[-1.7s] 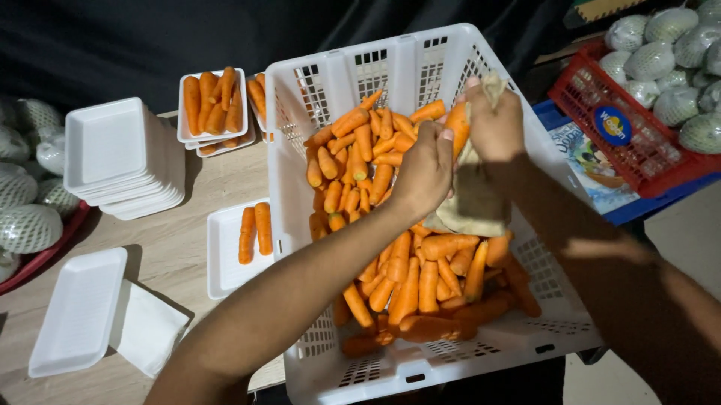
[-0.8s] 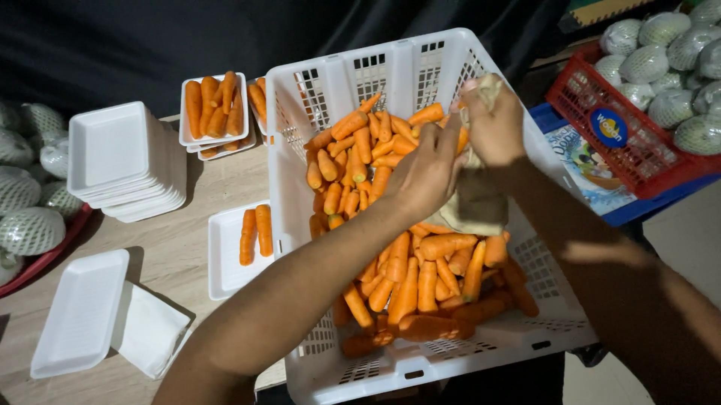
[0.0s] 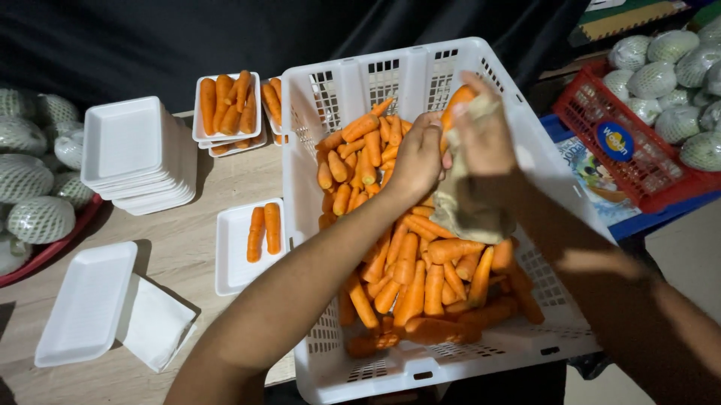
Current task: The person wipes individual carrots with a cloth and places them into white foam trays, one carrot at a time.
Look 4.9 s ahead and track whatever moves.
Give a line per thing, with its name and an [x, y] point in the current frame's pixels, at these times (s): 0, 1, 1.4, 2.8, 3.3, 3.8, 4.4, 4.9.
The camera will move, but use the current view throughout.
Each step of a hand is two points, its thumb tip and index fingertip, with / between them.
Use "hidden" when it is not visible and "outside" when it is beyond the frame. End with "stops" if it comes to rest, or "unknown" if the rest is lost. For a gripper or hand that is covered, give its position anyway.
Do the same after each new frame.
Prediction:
beige cloth: [467, 197] [464, 200] [481, 195] [479, 201] [429, 220] [422, 219] [435, 212] [439, 214]
long thick carrot: [453, 118] [444, 120] [469, 140] [471, 122] [410, 85] [308, 53] [209, 220] [237, 233]
left hand: [434, 121]/[452, 121] [437, 120]/[458, 126] [474, 145]/[473, 125] [478, 135]/[464, 115] [413, 81]/[419, 96] [303, 65]/[326, 63] [209, 225]/[209, 224] [234, 236]/[229, 235]
right hand: [464, 100]/[466, 75] [443, 113]/[448, 79] [487, 90]/[475, 99] [482, 112]/[452, 117] [420, 154]/[419, 144] [411, 174]/[400, 167] [418, 169]/[425, 164] [424, 172]/[441, 184]

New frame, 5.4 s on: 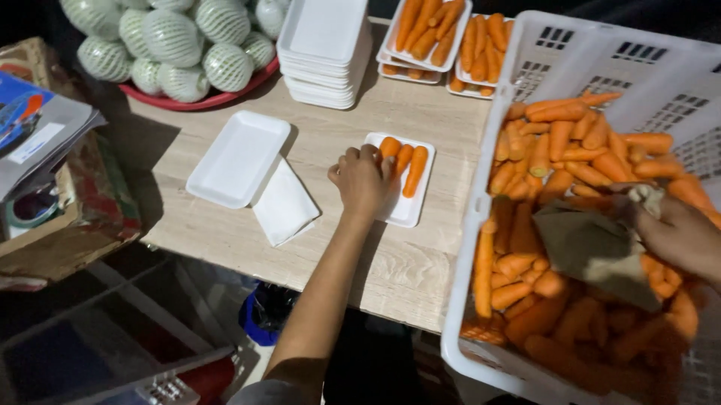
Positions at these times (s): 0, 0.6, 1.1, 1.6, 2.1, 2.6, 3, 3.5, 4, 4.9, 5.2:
beige cloth: [594, 245] [635, 235] [658, 226] [668, 227] [665, 255] [708, 236] [662, 231] [712, 226] [669, 236] [646, 236] [657, 233]
short carrot: hidden hidden hidden outside outside outside outside outside outside [720, 189] outside
left hand: [388, 158]/[378, 157] [667, 207]/[597, 154] [632, 174]/[592, 149] outside outside outside outside outside outside outside outside
right hand: [614, 196]/[612, 196] [720, 160]/[692, 169] outside outside outside outside outside outside outside outside outside

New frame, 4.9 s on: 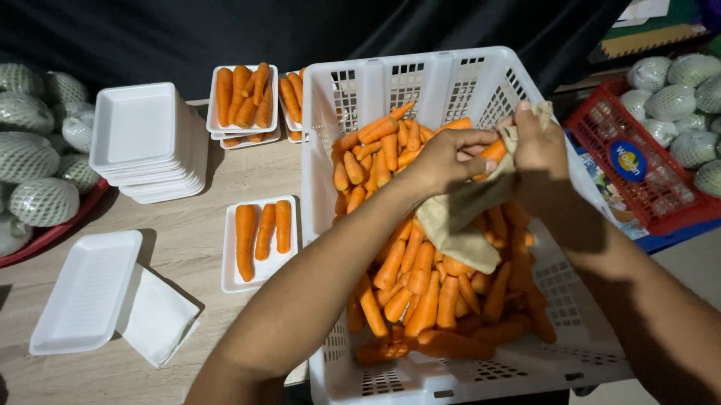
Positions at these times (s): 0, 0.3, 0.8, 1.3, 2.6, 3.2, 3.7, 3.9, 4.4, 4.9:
beige cloth: [467, 208] [477, 202] [465, 211] [464, 212] [470, 210] [470, 214] [478, 209] [469, 210] [473, 236] [469, 223]
short carrot: [490, 155] [496, 154] [488, 130] [462, 141] [475, 124] [489, 123] [460, 110] [479, 123] [489, 147] [498, 168]
left hand: [497, 164]/[502, 135] [490, 167]/[512, 139] [465, 133]/[475, 106] [475, 119]/[456, 138] [478, 112]/[465, 127] [489, 145]/[484, 118] [462, 94]/[464, 106] [481, 114]/[474, 138] [502, 139]/[489, 158] [509, 193]/[500, 162]
right hand: [522, 102]/[500, 123] [524, 107]/[507, 125] [484, 118]/[477, 120] [445, 152]/[466, 121] [487, 119]/[486, 141] [518, 102]/[497, 132] [539, 92]/[504, 114] [530, 100]/[517, 89] [512, 111]/[486, 125] [491, 120]/[489, 143]

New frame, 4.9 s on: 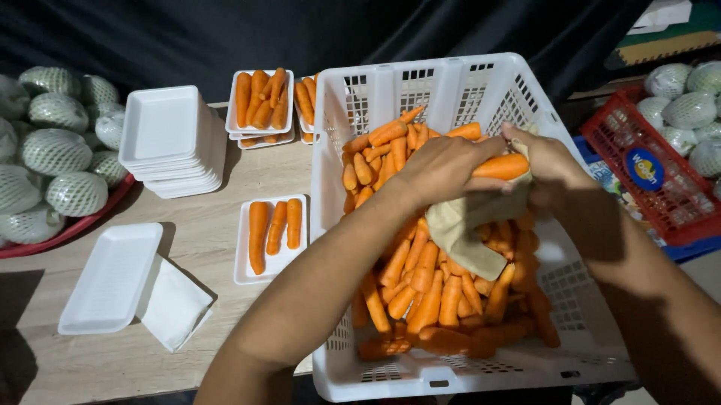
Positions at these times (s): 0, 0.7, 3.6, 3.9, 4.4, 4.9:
beige cloth: [473, 223] [475, 229] hidden [479, 218] [513, 205] [514, 208]
short carrot: [499, 168] [503, 133] [285, 248] stops
left hand: [509, 191]/[502, 161] [517, 146]/[498, 125] [281, 266]/[266, 261] [321, 187]/[309, 179] [463, 219]/[495, 162] [452, 193]/[462, 182]
right hand: [496, 122]/[494, 145] [539, 108]/[499, 116] unknown

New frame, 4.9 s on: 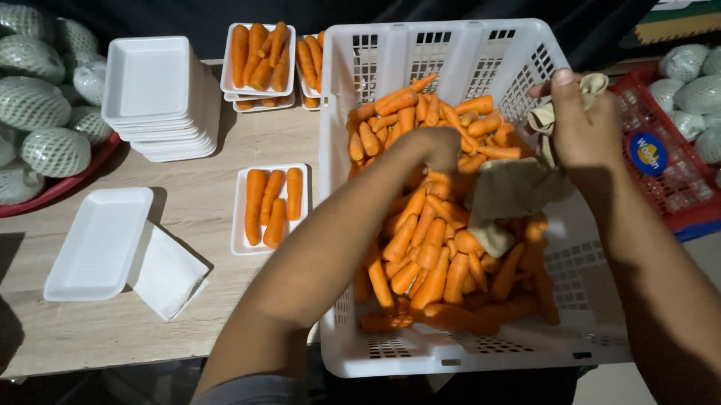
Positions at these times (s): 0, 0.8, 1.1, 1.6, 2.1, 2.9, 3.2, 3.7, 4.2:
beige cloth: [518, 189] [494, 205] [501, 202] [489, 205] [497, 197] [494, 206] [495, 202] [492, 197] [492, 195]
short tapered carrot: [439, 180] [513, 140] [526, 147] [526, 150] [527, 152] [516, 156] [501, 144] [502, 115] [513, 106]
left hand: [452, 171]/[463, 160] [516, 163]/[529, 136] [518, 176]/[536, 134] [517, 159]/[519, 147] [524, 150]/[528, 153] [521, 156]/[531, 139] [504, 124]/[500, 137] [515, 122]/[494, 128] [522, 116]/[506, 117]
right hand: [566, 69]/[531, 95] [530, 94]/[513, 107] [571, 82]/[533, 105] [509, 111]/[507, 91] [551, 95]/[523, 111] [545, 101]/[532, 119] [523, 98]/[505, 136] [527, 93]/[527, 117] [540, 83]/[525, 106]

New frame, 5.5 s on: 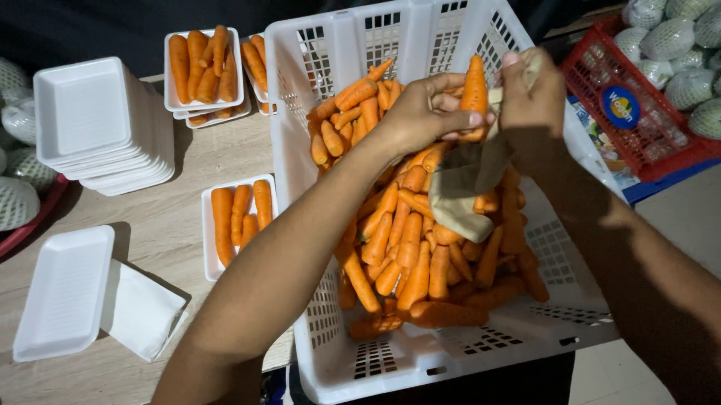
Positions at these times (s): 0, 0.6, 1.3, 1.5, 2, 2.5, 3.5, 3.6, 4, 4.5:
short tapered carrot: [474, 98] [474, 112] [475, 83] [483, 75] [492, 123] [477, 114] [474, 121] [480, 119] [497, 126] [490, 114]
left hand: [481, 124]/[477, 96] [492, 128]/[500, 100] [471, 98]/[476, 93] [469, 106]/[479, 89] [474, 139]/[498, 108] [464, 109]/[462, 102] [465, 138]/[473, 113] [472, 136]/[476, 117] [476, 130]/[509, 113] [504, 132]/[482, 113]
right hand: [511, 56]/[508, 80] [498, 66]/[482, 68] [518, 48]/[503, 43] [480, 67]/[499, 28] [525, 63]/[496, 66] [483, 71]/[469, 69] [492, 68]/[483, 89] [500, 65]/[490, 82] [498, 75]/[497, 96] [501, 67]/[491, 94]

